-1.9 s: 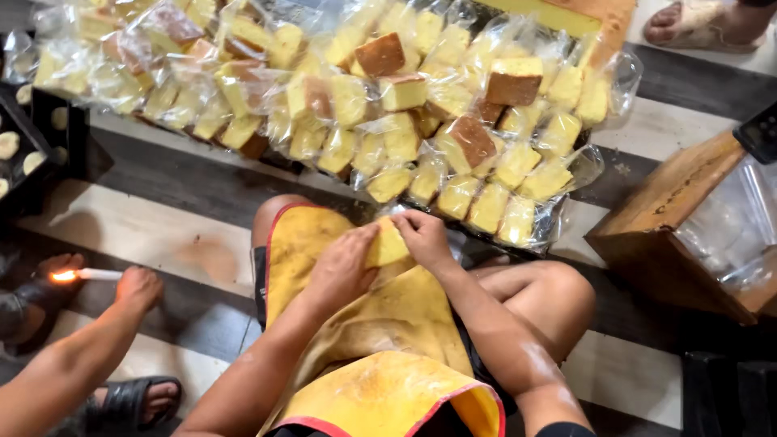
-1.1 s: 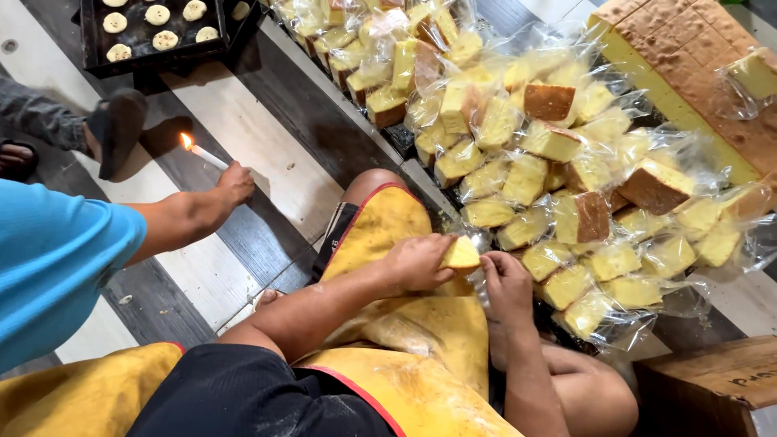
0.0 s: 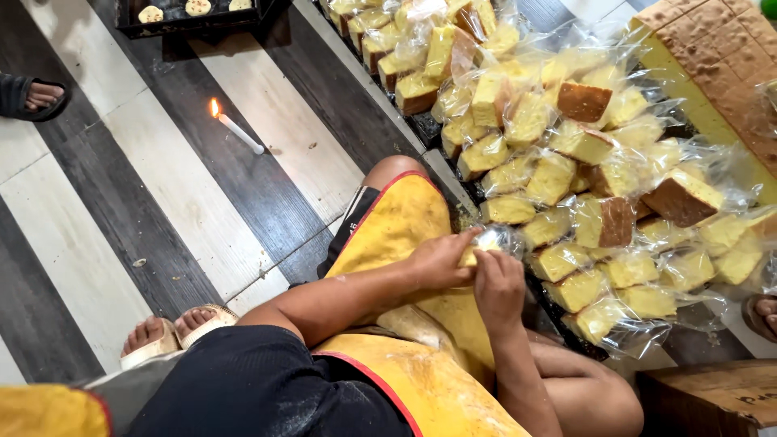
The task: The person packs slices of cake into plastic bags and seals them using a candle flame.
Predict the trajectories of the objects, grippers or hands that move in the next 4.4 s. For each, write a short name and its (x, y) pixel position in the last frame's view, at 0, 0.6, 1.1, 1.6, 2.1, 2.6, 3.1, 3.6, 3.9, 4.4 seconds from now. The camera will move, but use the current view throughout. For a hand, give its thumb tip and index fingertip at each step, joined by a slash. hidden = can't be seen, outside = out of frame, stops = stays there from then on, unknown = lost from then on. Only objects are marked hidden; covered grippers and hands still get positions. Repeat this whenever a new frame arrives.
yellow cake slice: (476, 254) (478, 245) (491, 238) (479, 227) (478, 207) (503, 200) (512, 202) (494, 273) (497, 283) (502, 228)
clear plastic bag: (494, 243) (490, 239) (506, 234) (492, 226) (478, 209) (498, 207) (510, 209) (489, 268) (496, 274) (493, 233)
left hand: (474, 270)/(479, 226) (476, 259)/(476, 220) (485, 253)/(487, 217) (475, 221)/(481, 217) (490, 227)/(492, 215) (516, 233)/(517, 201) (539, 233)/(523, 188) (506, 297)/(520, 259) (511, 305)/(525, 262) (519, 250)/(519, 222)
right hand: (478, 259)/(475, 252) (472, 256)/(478, 255) (491, 252)/(495, 252) (495, 261)/(505, 263) (500, 264)/(512, 267) (498, 273)/(509, 276) (497, 278)/(509, 280) (551, 266)/(541, 266) (569, 267)/(560, 268) (501, 277)/(509, 277)

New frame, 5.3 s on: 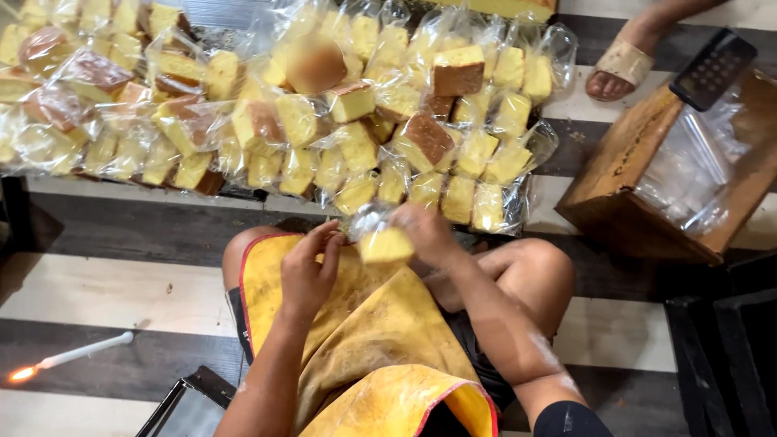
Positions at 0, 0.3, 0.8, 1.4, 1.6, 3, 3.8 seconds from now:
yellow cake slice: (386, 245) (505, 114) (497, 127) stops
clear plastic bag: (379, 234) (503, 111) (494, 123) stops
clear plastic bag: hidden hidden (400, 233) (375, 246) (375, 248) (380, 251) (378, 226)
left hand: (341, 241)/(339, 224) (372, 272)/(373, 264) (369, 263)/(370, 257) (369, 272)/(361, 237) (372, 270)/(375, 262) (369, 254)/(360, 223) (377, 233)/(372, 209)
right hand: (400, 222)/(394, 215) (502, 140)/(502, 118) (399, 254)/(393, 244) (398, 240)/(395, 236) (390, 255)/(397, 266) (380, 257)/(376, 250) (387, 241)/(384, 231)

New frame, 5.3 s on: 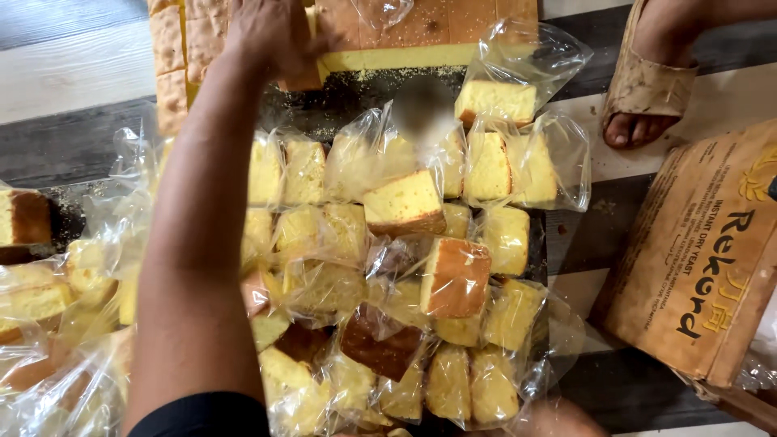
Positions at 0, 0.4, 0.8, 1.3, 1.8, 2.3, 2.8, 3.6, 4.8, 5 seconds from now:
yellow cake slice: hidden (268, 57) outside outside outside outside outside outside outside outside

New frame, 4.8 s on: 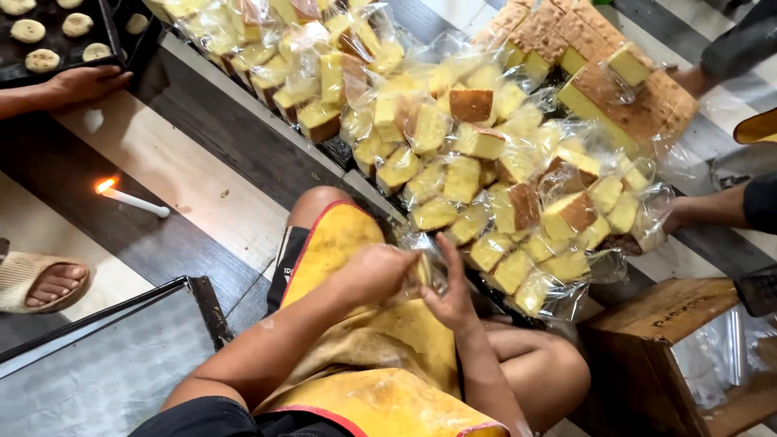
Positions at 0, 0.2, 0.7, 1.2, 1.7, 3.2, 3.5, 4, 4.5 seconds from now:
yellow cake slice: (424, 272) (453, 264) (520, 244) (558, 191) stops
clear plastic bag: (421, 266) (421, 247) (523, 242) (554, 193) stops
clear plastic bag: hidden hidden hidden hidden (447, 263) (436, 268) (440, 278) (432, 262) (427, 277)
left hand: (408, 271)/(415, 246) (417, 285)/(420, 278) (423, 243)/(422, 240) (426, 245)/(426, 242) (422, 248)/(421, 244) (414, 254)/(409, 239) (447, 290)/(428, 285) (424, 273)/(419, 255) (419, 270)/(423, 254)
right hand: (422, 281)/(441, 246) (417, 283)/(418, 261) (563, 243)/(553, 243) (513, 254)/(510, 253) (452, 282)/(451, 282) (460, 261)/(456, 259) (445, 269)/(432, 283) (442, 265)/(448, 252) (438, 274)/(433, 263)

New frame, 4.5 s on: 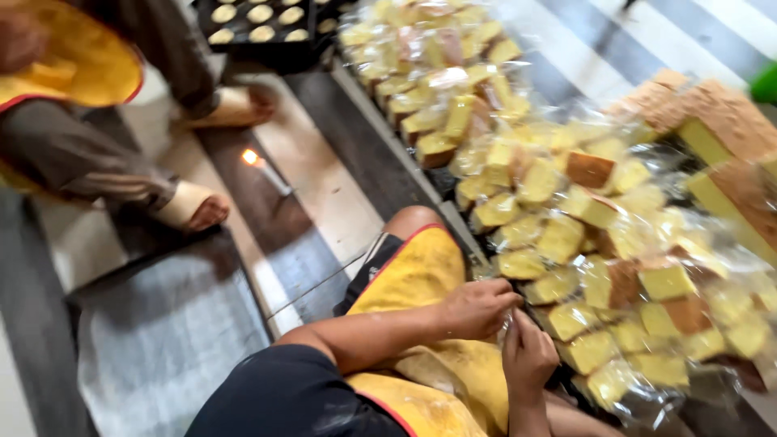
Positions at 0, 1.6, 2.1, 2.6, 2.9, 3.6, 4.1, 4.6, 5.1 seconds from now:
yellow cake slice: hidden (686, 141) (718, 161) outside (642, 266) (500, 333) (489, 321) (485, 310) (496, 309)
left hand: (501, 312)/(510, 298) (689, 153)/(685, 129) (703, 183)/(707, 133) outside (632, 265)/(640, 250) (476, 341)/(509, 303) (482, 340)/(494, 293) (478, 303)/(480, 295) (490, 322)/(490, 277)
right hand: (518, 323)/(517, 310) (706, 413)/(692, 406) outside (511, 330)/(515, 324) (540, 319)/(539, 315) (522, 326)/(521, 324) (503, 328)/(507, 331) (487, 333)/(493, 335) (480, 334)/(488, 334)

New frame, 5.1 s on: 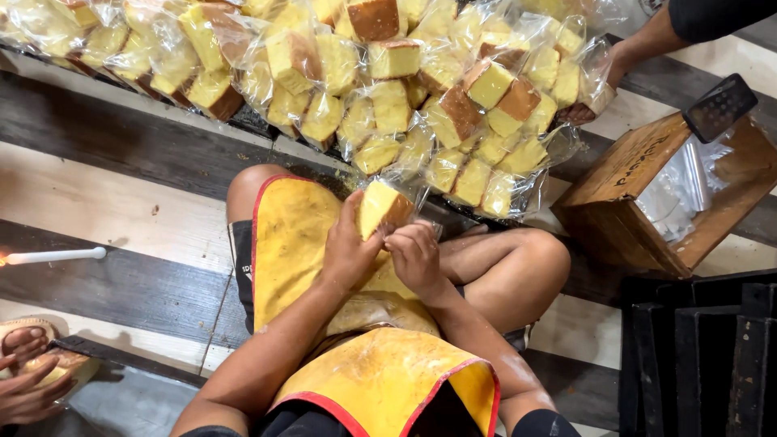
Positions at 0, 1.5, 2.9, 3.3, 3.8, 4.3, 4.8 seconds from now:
yellow cake slice: (384, 211) (405, 234) (411, 233) (408, 228) (411, 232) (412, 235) (405, 233)
clear plastic bag: (393, 203) (400, 231) (404, 225) (406, 221) (407, 224) (413, 225) (418, 224)
left hand: (387, 225)/(359, 190) (396, 260)/(387, 216) (409, 262)/(396, 209) (410, 251)/(398, 204) (414, 248)/(402, 206) (417, 253)/(404, 210) (408, 243)/(396, 210)
right hand: (384, 245)/(388, 241) (434, 202)/(437, 186) (427, 207)/(424, 211) (433, 205)/(430, 210) (437, 201)/(432, 204) (428, 205)/(426, 212) (446, 195)/(439, 202)

